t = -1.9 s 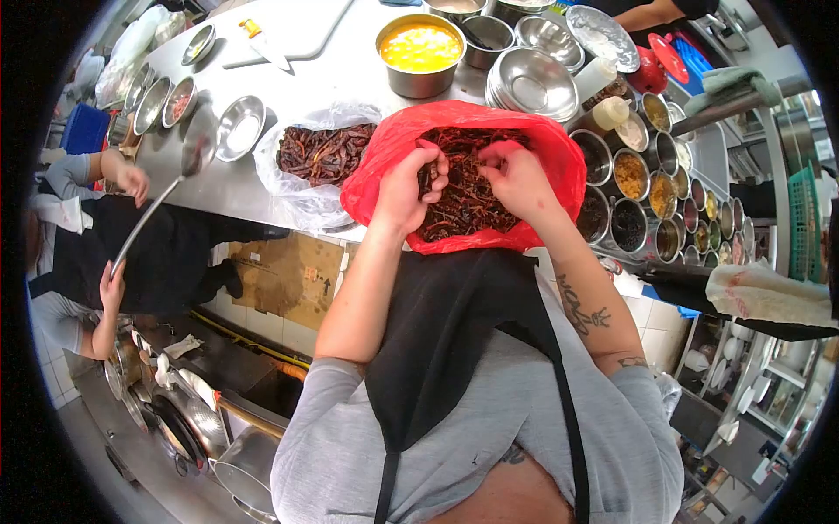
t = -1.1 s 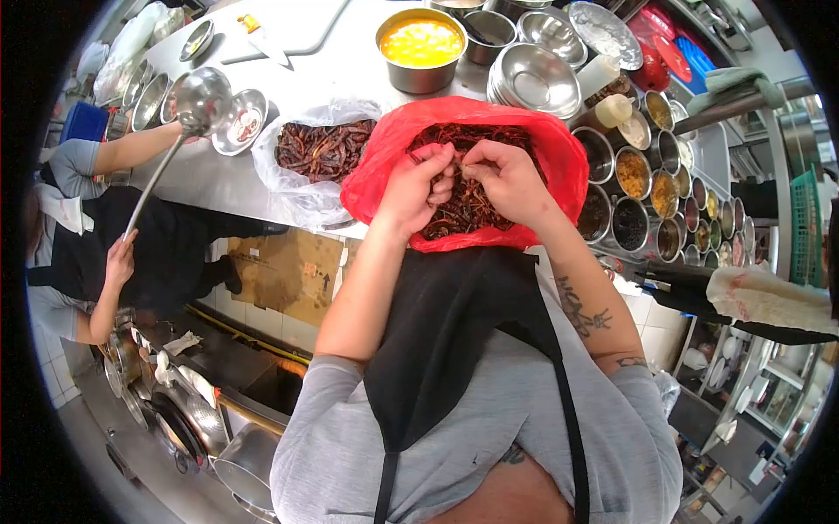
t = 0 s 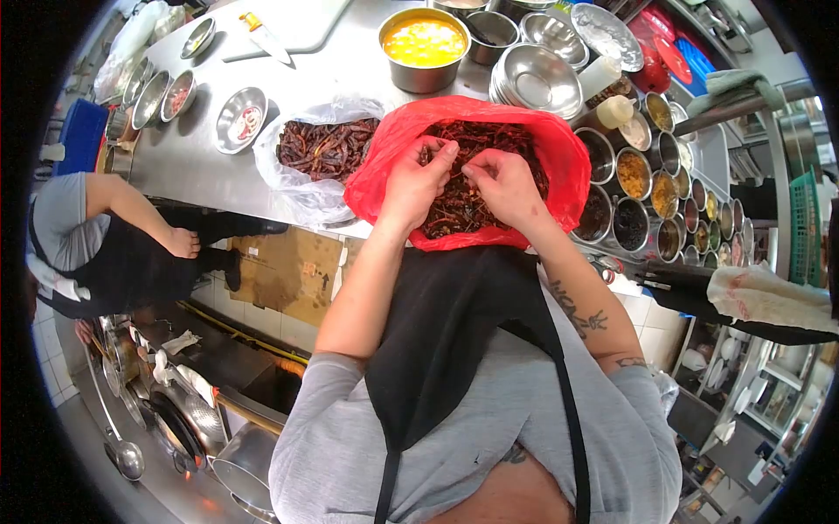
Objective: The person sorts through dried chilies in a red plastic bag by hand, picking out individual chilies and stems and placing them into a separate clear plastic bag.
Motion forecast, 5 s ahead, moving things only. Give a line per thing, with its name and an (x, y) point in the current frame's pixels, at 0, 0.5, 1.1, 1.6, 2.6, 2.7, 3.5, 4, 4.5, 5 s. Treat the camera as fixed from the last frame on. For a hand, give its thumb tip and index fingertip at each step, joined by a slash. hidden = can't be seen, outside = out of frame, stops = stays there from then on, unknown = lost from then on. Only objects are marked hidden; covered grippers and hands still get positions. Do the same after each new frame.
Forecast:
handful of dried red chilies: (426, 156) (420, 170) (445, 169) (427, 159) (427, 159) (439, 167) (436, 166) (453, 193) (437, 185) (449, 166)
left hand: (452, 146)/(453, 152) (428, 137)/(429, 151) (472, 170)/(466, 171) (455, 150)/(456, 156) (454, 156)/(452, 156) (469, 164)/(468, 159) (458, 158)/(460, 160) (462, 161)/(465, 177) (444, 155)/(445, 165) (473, 166)/(468, 148)
right hand: (469, 171)/(470, 168) (467, 183)/(468, 174) (475, 159)/(473, 162) (473, 161)/(470, 162) (472, 168)/(468, 168) (477, 162)/(470, 164) (477, 181)/(470, 184) (477, 174)/(475, 181) (475, 154)/(475, 141) (473, 151)/(470, 146)

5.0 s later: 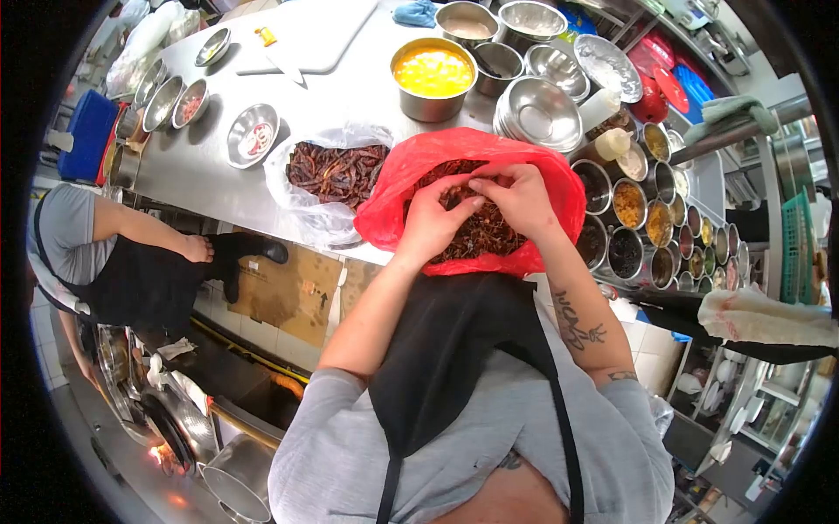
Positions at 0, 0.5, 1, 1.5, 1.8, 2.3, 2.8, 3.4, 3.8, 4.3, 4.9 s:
handful of dried red chilies: (454, 196) (448, 198) (453, 217) (449, 236) (330, 154) hidden hidden hidden hidden hidden hidden
handful of dried red chilies: hidden hidden hidden hidden hidden hidden hidden hidden (437, 176) (426, 183) (439, 197)
left hand: (477, 197)/(472, 180) (466, 185)/(464, 192) (458, 181)/(466, 194) (464, 219)/(472, 233) (355, 148)/(354, 158) (402, 167)/(404, 158) (459, 196)/(460, 205) (427, 172)/(436, 173) (449, 168)/(456, 183) stops
right hand: (477, 183)/(474, 178) (475, 200)/(475, 202) (473, 200)/(469, 204) (490, 217)/(488, 220) (514, 186)/(512, 173) (498, 185)/(496, 174) (481, 221)/(476, 217) (480, 184)/(486, 179) (466, 192)/(465, 191) (468, 201)/(470, 200) (485, 207)/(479, 192)

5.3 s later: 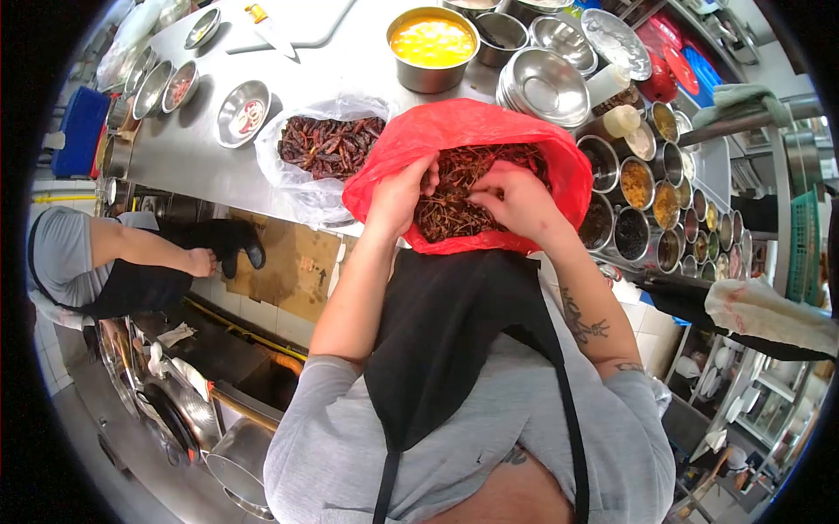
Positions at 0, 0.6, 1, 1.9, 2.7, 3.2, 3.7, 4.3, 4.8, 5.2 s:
handful of dried red chilies: (427, 178) (421, 171) (430, 173) (448, 177) (449, 186) (427, 168) (402, 166) (428, 172) (413, 175) (419, 165)
left hand: (427, 147)/(436, 158) (418, 145)/(426, 146) (422, 146)/(425, 155) (467, 184)/(461, 170) (462, 197)/(456, 186) (452, 159)/(452, 162) (398, 134)/(408, 144) (430, 138)/(438, 144) (426, 147)/(422, 149) (455, 165)/(450, 159)
right hand: (480, 199)/(478, 192) (450, 210)/(456, 204) (452, 202)/(457, 197) (467, 167)/(466, 166) (481, 173)/(480, 166) (457, 188)/(459, 189) (463, 201)/(451, 186) (488, 193)/(502, 141) (506, 165)/(506, 150) (479, 168)/(479, 161)

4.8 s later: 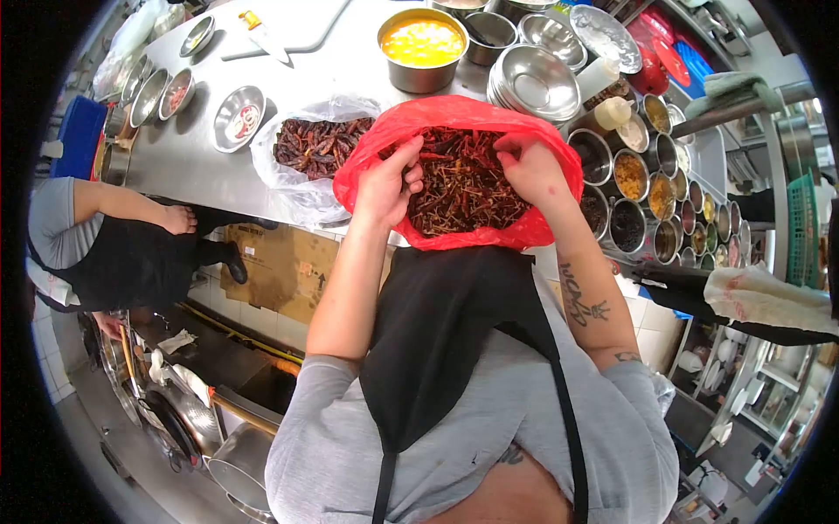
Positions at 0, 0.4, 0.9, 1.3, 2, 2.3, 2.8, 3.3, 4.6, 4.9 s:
handful of dried red chilies: (405, 172) (410, 161) (436, 170) (421, 171) (420, 159) (420, 174) (434, 166) (434, 162) (429, 173) (450, 174)
left hand: (417, 143)/(413, 145) (446, 160)/(442, 155) (462, 171)/(460, 161) (430, 135)/(428, 149) (450, 150)/(449, 155) (415, 135)/(425, 151) (461, 156)/(460, 160) (462, 156)/(462, 161) (462, 174)/(457, 168) (472, 179)/(462, 171)
right hand: (498, 159)/(497, 146) (470, 163)/(471, 157) (472, 157)/(467, 162) (474, 168)/(480, 163) (463, 165)/(462, 166) (479, 177)/(481, 166) (471, 166)/(472, 164) (468, 151)/(465, 151) (467, 163)/(470, 169) (467, 159)/(467, 164)

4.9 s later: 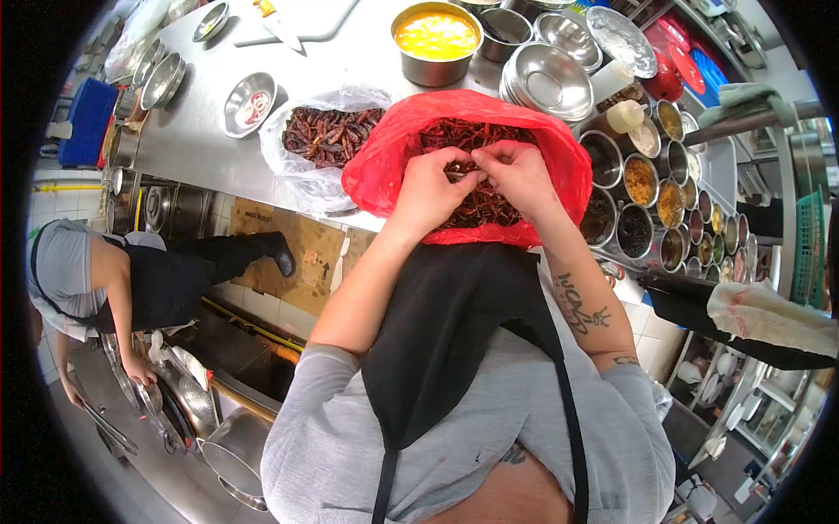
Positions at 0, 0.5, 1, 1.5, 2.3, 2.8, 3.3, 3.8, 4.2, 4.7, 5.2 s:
handful of dried red chilies: (458, 169) (440, 164) (454, 177) (456, 183) (445, 173) (338, 126) hidden hidden hidden hidden hidden
left hand: (480, 175)/(469, 166) (469, 165)/(468, 165) (482, 183)/(477, 181) (479, 196)/(474, 189) (481, 174)/(482, 173) (352, 125)/(343, 120) (459, 179)/(457, 168) (470, 209)/(468, 135) (440, 172)/(440, 126) (459, 166)/(450, 153) (454, 168)/(454, 155)
right hand: (475, 155)/(475, 160) (484, 159)/(483, 162) (492, 160)/(484, 168) (474, 191)/(470, 179) (479, 154)/(477, 154) (482, 166)/(484, 161) (502, 163)/(510, 138) (488, 165)/(503, 151) (487, 142)/(489, 135) (499, 154)/(496, 141) (476, 162)/(473, 150)

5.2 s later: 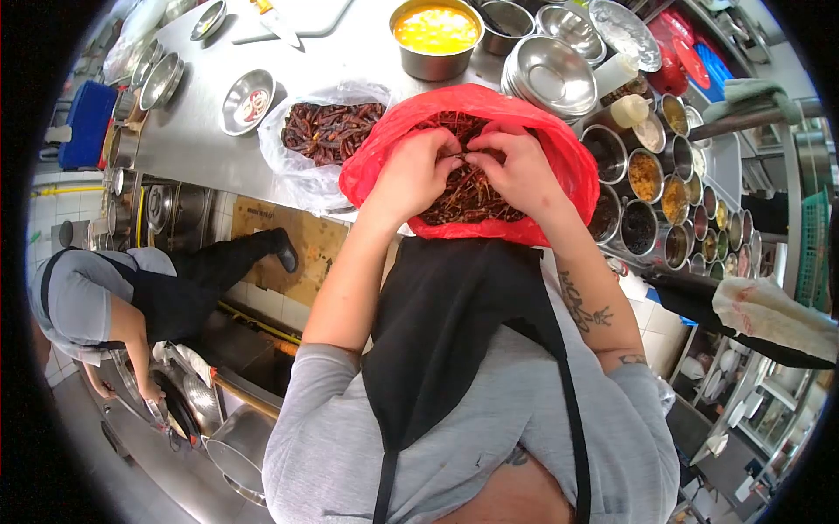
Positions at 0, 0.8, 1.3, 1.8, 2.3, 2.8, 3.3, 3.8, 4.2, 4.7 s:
small bunch of dried red chilies: (459, 156) (448, 156) (448, 151) (439, 166) (436, 157) (462, 173) (435, 146) (431, 152) (440, 150) (422, 147)
left hand: (455, 164)/(455, 151) (475, 165)/(469, 162) (475, 150)/(470, 158) (450, 135)/(459, 148) (468, 167)/(469, 158) (475, 180)/(475, 170) (456, 145)/(465, 144) (461, 150)/(457, 152) (468, 141)/(468, 143) (450, 134)/(449, 139)
right hand: (477, 159)/(473, 146) (498, 146)/(495, 140) (485, 163)/(486, 160) (480, 165)/(479, 159) (493, 183)/(497, 178) (492, 173)/(491, 168) (513, 154)/(506, 148) (496, 153)/(495, 141) (485, 146)/(474, 142) (502, 166)/(501, 154)

